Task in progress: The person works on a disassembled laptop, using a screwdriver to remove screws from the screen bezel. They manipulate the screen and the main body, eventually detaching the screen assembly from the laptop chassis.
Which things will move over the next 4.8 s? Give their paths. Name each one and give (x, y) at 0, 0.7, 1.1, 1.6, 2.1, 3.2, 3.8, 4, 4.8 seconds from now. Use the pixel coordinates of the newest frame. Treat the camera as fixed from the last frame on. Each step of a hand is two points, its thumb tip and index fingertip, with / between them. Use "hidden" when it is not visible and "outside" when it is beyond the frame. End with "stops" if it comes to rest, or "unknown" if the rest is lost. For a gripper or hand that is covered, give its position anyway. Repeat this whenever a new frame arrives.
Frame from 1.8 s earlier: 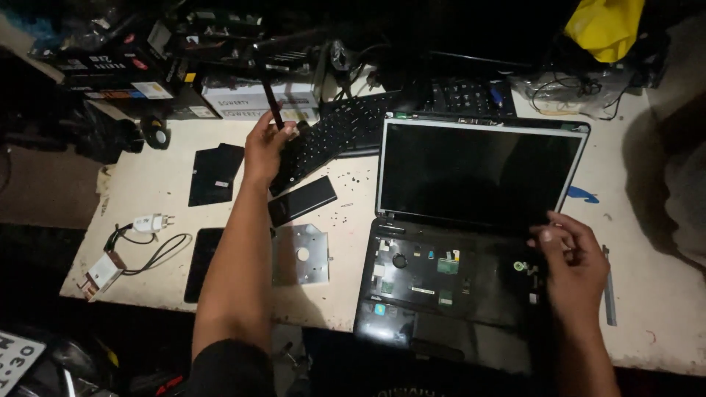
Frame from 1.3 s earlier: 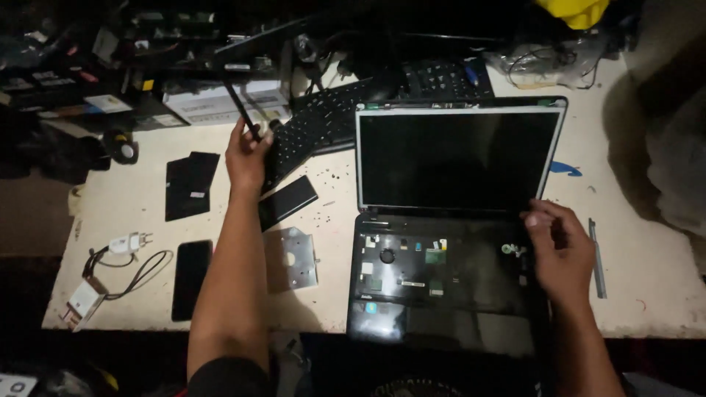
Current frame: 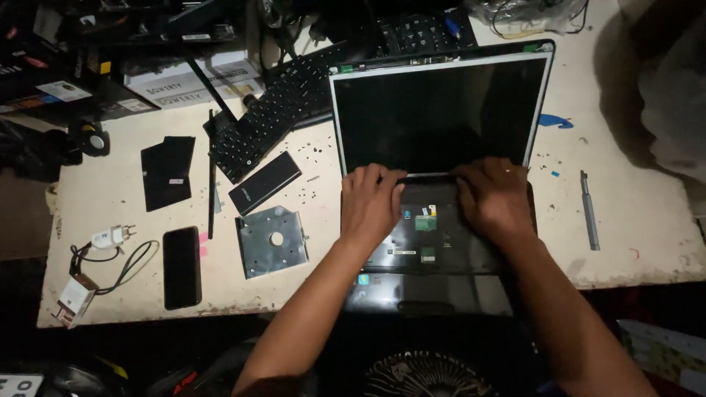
left hand: (400, 187)/(404, 174) (380, 180)/(381, 174) (357, 181)/(357, 180) (350, 179)/(348, 181) (350, 181)/(351, 181) (359, 183)/(361, 178) (350, 180)/(357, 180) (350, 180)/(360, 178) (362, 175)/(362, 180)
right hand: (458, 180)/(457, 170) (457, 165)/(454, 165) (470, 187)/(462, 189) (459, 172)/(460, 170) (460, 169)/(459, 167) (451, 176)/(449, 165) (459, 176)/(452, 162) (461, 173)/(451, 162) (468, 183)/(457, 162)

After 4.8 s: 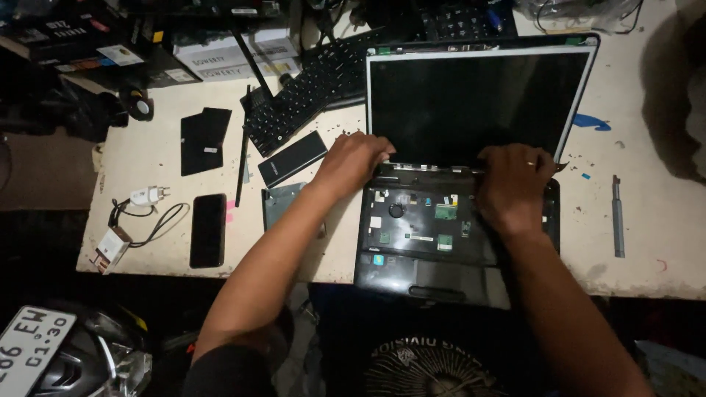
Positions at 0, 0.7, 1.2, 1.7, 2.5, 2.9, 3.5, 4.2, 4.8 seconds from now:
black laptop with exposed screen: (461, 174) (464, 175) (463, 174) (461, 172) (461, 175) (452, 177) (444, 181) (458, 178) (458, 178)
long black hinge cover strip: (463, 159) (468, 157) (468, 156) (466, 154) (471, 155) (472, 158) (465, 155) (394, 191) (258, 206)
small black plastic cap: hidden hidden hidden hidden (234, 207) (168, 208) (179, 195) (191, 182) (191, 182)
left hand: (388, 157)/(388, 161) (380, 170)/(387, 165) (382, 170)/(388, 167) (382, 165)/(385, 163) (240, 204)/(244, 201) (169, 204)/(173, 201) (177, 187)/(180, 171) (343, 223)/(349, 218) (273, 241)/(269, 237)
right hand: (493, 175)/(484, 153) (502, 174)/(490, 150) (505, 163)/(489, 151) (514, 162)/(491, 149) (499, 179)/(495, 145) (500, 166)/(490, 154) (493, 162)/(486, 154) (527, 218)/(532, 208) (593, 213)/(595, 208)

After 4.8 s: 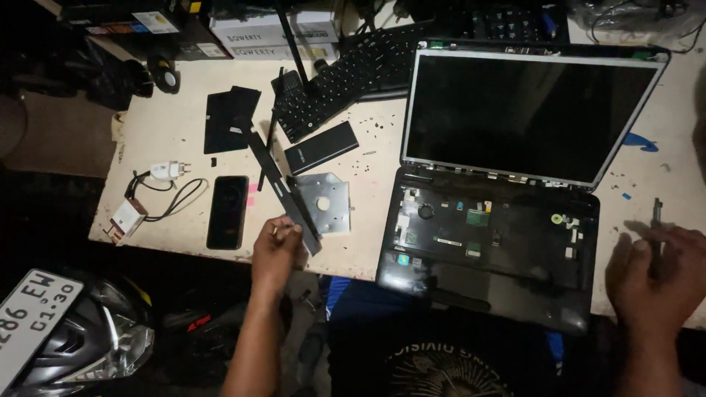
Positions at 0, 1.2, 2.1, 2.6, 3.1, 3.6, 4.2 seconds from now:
black laptop with exposed screen: (499, 185) (495, 175) (485, 176) (506, 173) (516, 173) (511, 180) (515, 195)
left hand: (297, 229)/(293, 224) (420, 155)/(402, 128) (436, 160)/(409, 114) (439, 160)/(416, 118) (444, 154)/(415, 116) (430, 163)/(410, 121) (439, 162)/(427, 115)
right hand: (638, 234)/(639, 228) (660, 239)/(673, 235) (594, 152)/(628, 128) (605, 157)/(644, 122) (620, 157)/(642, 124) (633, 163)/(648, 129) (648, 197)/(657, 161)

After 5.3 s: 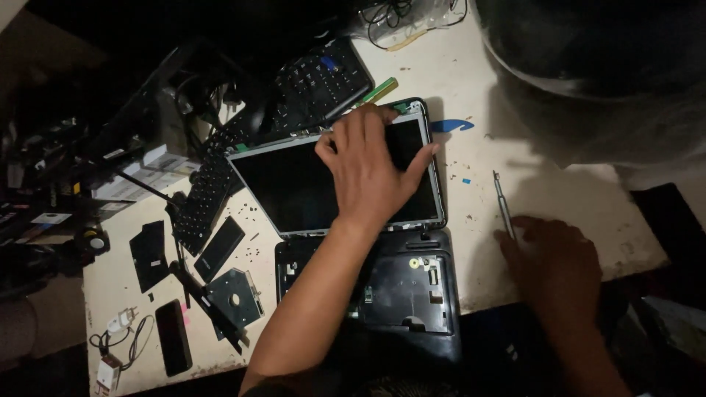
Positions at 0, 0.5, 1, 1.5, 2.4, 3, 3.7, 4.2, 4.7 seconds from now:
black laptop with exposed screen: (364, 237) (365, 237) (361, 237) (363, 243) (365, 254) (365, 256) (367, 259) stops
silver precision screwdriver: (505, 210) (506, 194) (482, 160) (490, 165) (506, 170) (510, 172) (494, 190) (518, 188) (496, 182)
left hand: (434, 144)/(391, 123) (436, 146)/(404, 116) (435, 150)/(410, 121) (443, 164)/(420, 131) (450, 178)/(430, 151) (452, 184)/(432, 153) (455, 185)/(435, 153) stops
right hand: (499, 236)/(514, 224) (516, 218)/(524, 208) (504, 170)/(487, 154) (528, 180)/(509, 162) (541, 179)/(518, 163) (548, 181)/(527, 167) (479, 186)/(453, 162) (505, 187)/(481, 160) (501, 184)/(474, 174)

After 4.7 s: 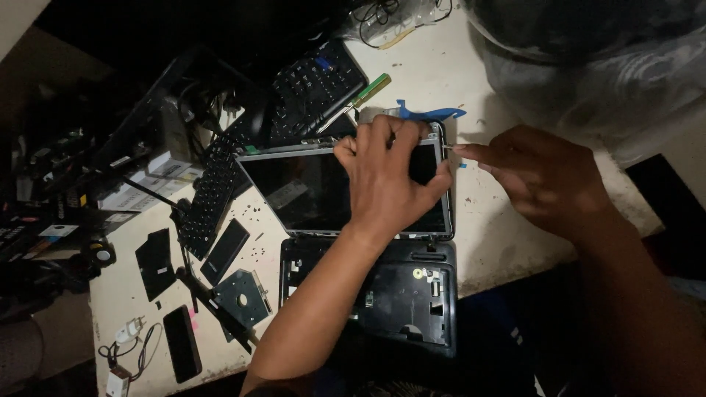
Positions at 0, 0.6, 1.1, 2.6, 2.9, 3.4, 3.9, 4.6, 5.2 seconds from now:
silver precision screwdriver: (485, 158) (488, 153) (479, 147) (476, 147) (472, 148) (474, 145) (475, 145) (478, 145) (466, 143)
left hand: (444, 166)/(425, 134) (435, 160)/(424, 138) (426, 145)/(430, 137) (425, 145)/(427, 139) (422, 144)/(426, 138) (425, 147)/(429, 139) (424, 144)/(428, 138) (423, 145)/(439, 133) (424, 143)/(440, 132)
right hand: (491, 161)/(463, 149) (491, 158)/(496, 147) (490, 155)/(476, 148) (494, 153)/(502, 157) (477, 166)/(489, 148) (485, 155)/(495, 157) (488, 157)/(495, 153) (479, 157)/(484, 138) (491, 159)/(470, 141)

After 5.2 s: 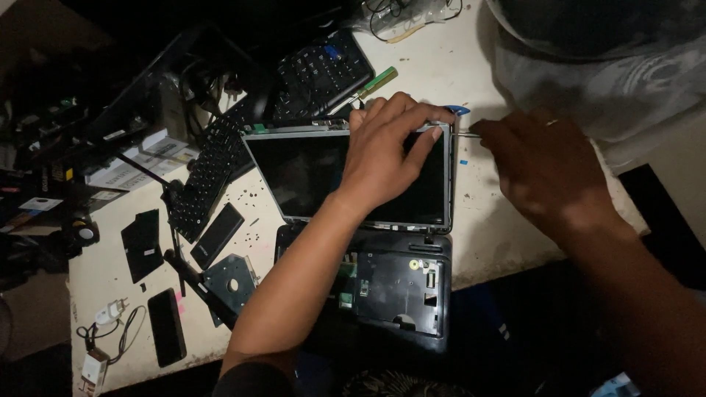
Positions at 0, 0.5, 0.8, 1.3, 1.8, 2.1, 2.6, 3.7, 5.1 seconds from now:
black laptop with exposed screen: (364, 229) (356, 230) (354, 229) (353, 230) (350, 228) (349, 227) (348, 230) (358, 235) (351, 239)
silver precision screwdriver: (474, 135) (465, 133) (518, 142) (519, 150) (534, 175) (542, 187) (554, 206) hidden hidden
left hand: (436, 130)/(452, 120) (433, 131)/(451, 117) (426, 131)/(449, 113) (429, 130)/(450, 113) (428, 128)/(430, 136) (426, 129)/(432, 130) (407, 163)/(422, 145) (291, 262)/(273, 231) (287, 269)/(270, 245)
right hand: (497, 152)/(478, 133) (484, 146)/(471, 138) (471, 139)/(462, 146) (460, 136)/(458, 134) (463, 128)/(460, 127) (477, 136)/(480, 136) (510, 187)/(500, 178) (448, 236)/(449, 220) (435, 231)/(439, 213)

